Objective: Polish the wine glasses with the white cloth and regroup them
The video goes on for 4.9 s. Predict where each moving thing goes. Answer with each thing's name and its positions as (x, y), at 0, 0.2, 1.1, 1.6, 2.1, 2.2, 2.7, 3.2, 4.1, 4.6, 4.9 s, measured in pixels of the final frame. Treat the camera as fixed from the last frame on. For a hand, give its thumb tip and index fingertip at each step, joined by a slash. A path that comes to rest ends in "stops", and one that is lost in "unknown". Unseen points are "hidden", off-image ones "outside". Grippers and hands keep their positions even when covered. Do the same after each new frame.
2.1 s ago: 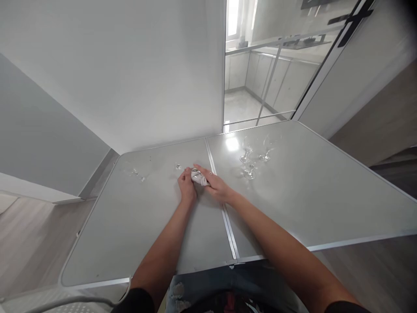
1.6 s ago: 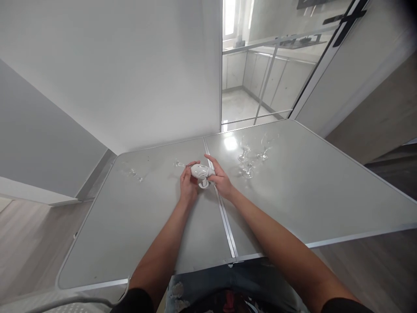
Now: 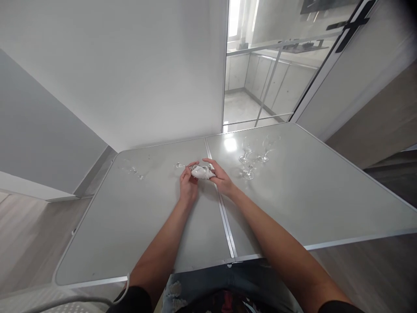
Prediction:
white cloth: (202, 171) (206, 166) (205, 170) (206, 168) (204, 172) (204, 171) (206, 171) (208, 171) (224, 157) (211, 161) (212, 163)
clear wine glass: (194, 170) (196, 169) (196, 169) (196, 170) (196, 170) (196, 170) (196, 171) (195, 170) (206, 167) (208, 166) (209, 169)
left hand: (188, 167)/(195, 164) (192, 167)/(196, 164) (191, 167)/(197, 164) (193, 167)/(198, 164) (193, 168)/(198, 165) (192, 167)/(197, 164) (192, 167)/(198, 165) (192, 167)/(197, 164) (207, 175)/(211, 179) (208, 175)/(210, 183) (211, 178)/(209, 186)
right hand: (210, 179)/(203, 161) (213, 175)/(208, 156) (208, 176)/(204, 159) (211, 173)/(210, 155) (213, 177)/(201, 165) (213, 176)/(202, 162) (213, 176)/(206, 160) (215, 173)/(209, 159) (230, 155)/(230, 155) (214, 164)/(211, 159) (218, 161)/(211, 162)

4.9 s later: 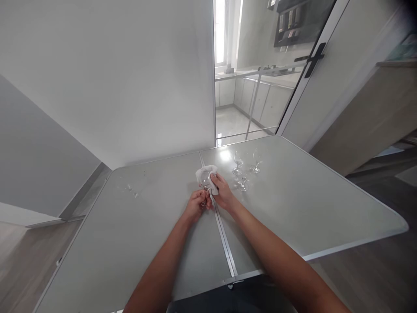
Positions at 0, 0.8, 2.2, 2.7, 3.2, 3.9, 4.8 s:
white cloth: (207, 177) (212, 181) (201, 183) (218, 179) (204, 183) (200, 197) (207, 182)
clear wine glass: (205, 183) (210, 186) (200, 187) (213, 183) (198, 182) (193, 184) (185, 184)
left hand: (206, 191)/(205, 200) (208, 194)/(206, 204) (200, 196)/(200, 200) (208, 194)/(207, 204) (200, 189)/(200, 198) (188, 184)/(191, 176) (180, 183)/(179, 175)
right hand: (212, 175)/(206, 176) (215, 180)/(204, 180) (199, 188)/(198, 176) (220, 165)/(205, 175) (198, 184)/(200, 187) (194, 192)/(195, 195) (208, 178)/(208, 185)

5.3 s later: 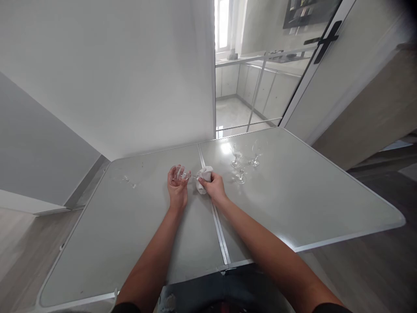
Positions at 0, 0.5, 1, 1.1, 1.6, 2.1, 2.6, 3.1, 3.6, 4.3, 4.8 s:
white cloth: (204, 179) (194, 182) (215, 172) (242, 165) (274, 173) (270, 175) (268, 176) (302, 194) (127, 196) (172, 170) (199, 187)
clear wine glass: (183, 177) (182, 176) (207, 167) (242, 160) (261, 163) (258, 165) (258, 164) (262, 168) stops
clear wine glass: (126, 179) (126, 179) (126, 179) (126, 179) (126, 179) (126, 179) (126, 179) (126, 179) (123, 189) (165, 166) (180, 176)
left hand: (185, 180)/(175, 168) (187, 180)/(177, 168) (173, 177)/(182, 172) (175, 175)/(185, 179) (184, 174)/(189, 186) stops
right hand: (198, 178)/(201, 176) (196, 186)/(194, 178) (215, 172)/(210, 164) (236, 165)/(233, 157) (267, 170)/(268, 174) (263, 171)/(265, 174) (261, 173)/(264, 172) (284, 178)/(288, 181) (131, 199)/(121, 183) (159, 166)/(166, 168) (199, 175)/(194, 173)

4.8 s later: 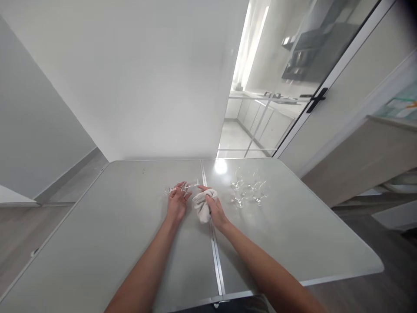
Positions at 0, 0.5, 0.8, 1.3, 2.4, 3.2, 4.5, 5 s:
white cloth: (204, 204) (204, 203) (205, 196) (210, 188) (198, 197) (203, 194) (210, 185) (202, 194)
clear wine glass: (182, 189) (181, 188) (182, 188) (193, 190) (190, 193) (191, 193) (197, 195) (197, 196)
left hand: (179, 186)/(181, 184) (175, 186)/(178, 184) (174, 185)/(177, 183) (189, 190)/(189, 188) (188, 188)/(191, 190) (186, 189)/(187, 191) (190, 192)/(191, 191) (200, 198)/(197, 198)
right hand: (207, 193)/(200, 189) (212, 196)/(211, 196) (214, 189)/(208, 193) (214, 192)/(212, 186) (205, 208)/(200, 187) (214, 192)/(212, 181) (219, 190)/(213, 184) (203, 205)/(202, 198)

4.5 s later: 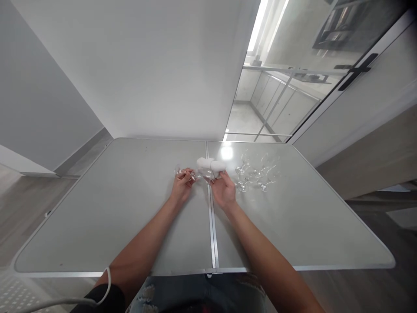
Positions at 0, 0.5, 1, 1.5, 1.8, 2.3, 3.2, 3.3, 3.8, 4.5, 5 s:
white cloth: (211, 166) (202, 175) (202, 177) (204, 180) (198, 189) (204, 185) (216, 171) (212, 174) (208, 173) (202, 178) (214, 173)
clear wine glass: (197, 176) (197, 177) (198, 178) (200, 178) (195, 186) (199, 185) (210, 176) (208, 174) (201, 174) (191, 170) (185, 169)
left hand: (189, 172)/(191, 172) (200, 179)/(196, 179) (200, 180)/(197, 182) (196, 174)/(195, 170) (195, 177)/(191, 179) (187, 170)/(184, 178) (210, 182)/(210, 191) (210, 183)/(209, 191) (206, 182)/(197, 180) (194, 175)/(190, 165) (183, 168)/(178, 159)
right hand: (221, 171)/(215, 165) (202, 185)/(201, 179) (203, 186)/(204, 171) (205, 189)/(204, 177) (198, 197)/(199, 192) (211, 176)/(197, 183) (217, 173)/(208, 175) (209, 176)/(204, 178) (207, 175)/(202, 179) (199, 185)/(198, 184) (211, 175)/(209, 175)

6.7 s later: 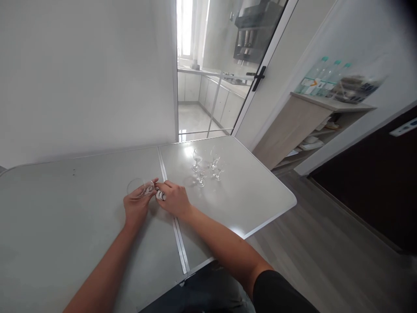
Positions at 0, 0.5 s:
white cloth: (160, 194) (184, 186)
clear wine glass: (141, 189) (194, 193)
right hand: (156, 195)/(155, 188) (175, 181)/(176, 180)

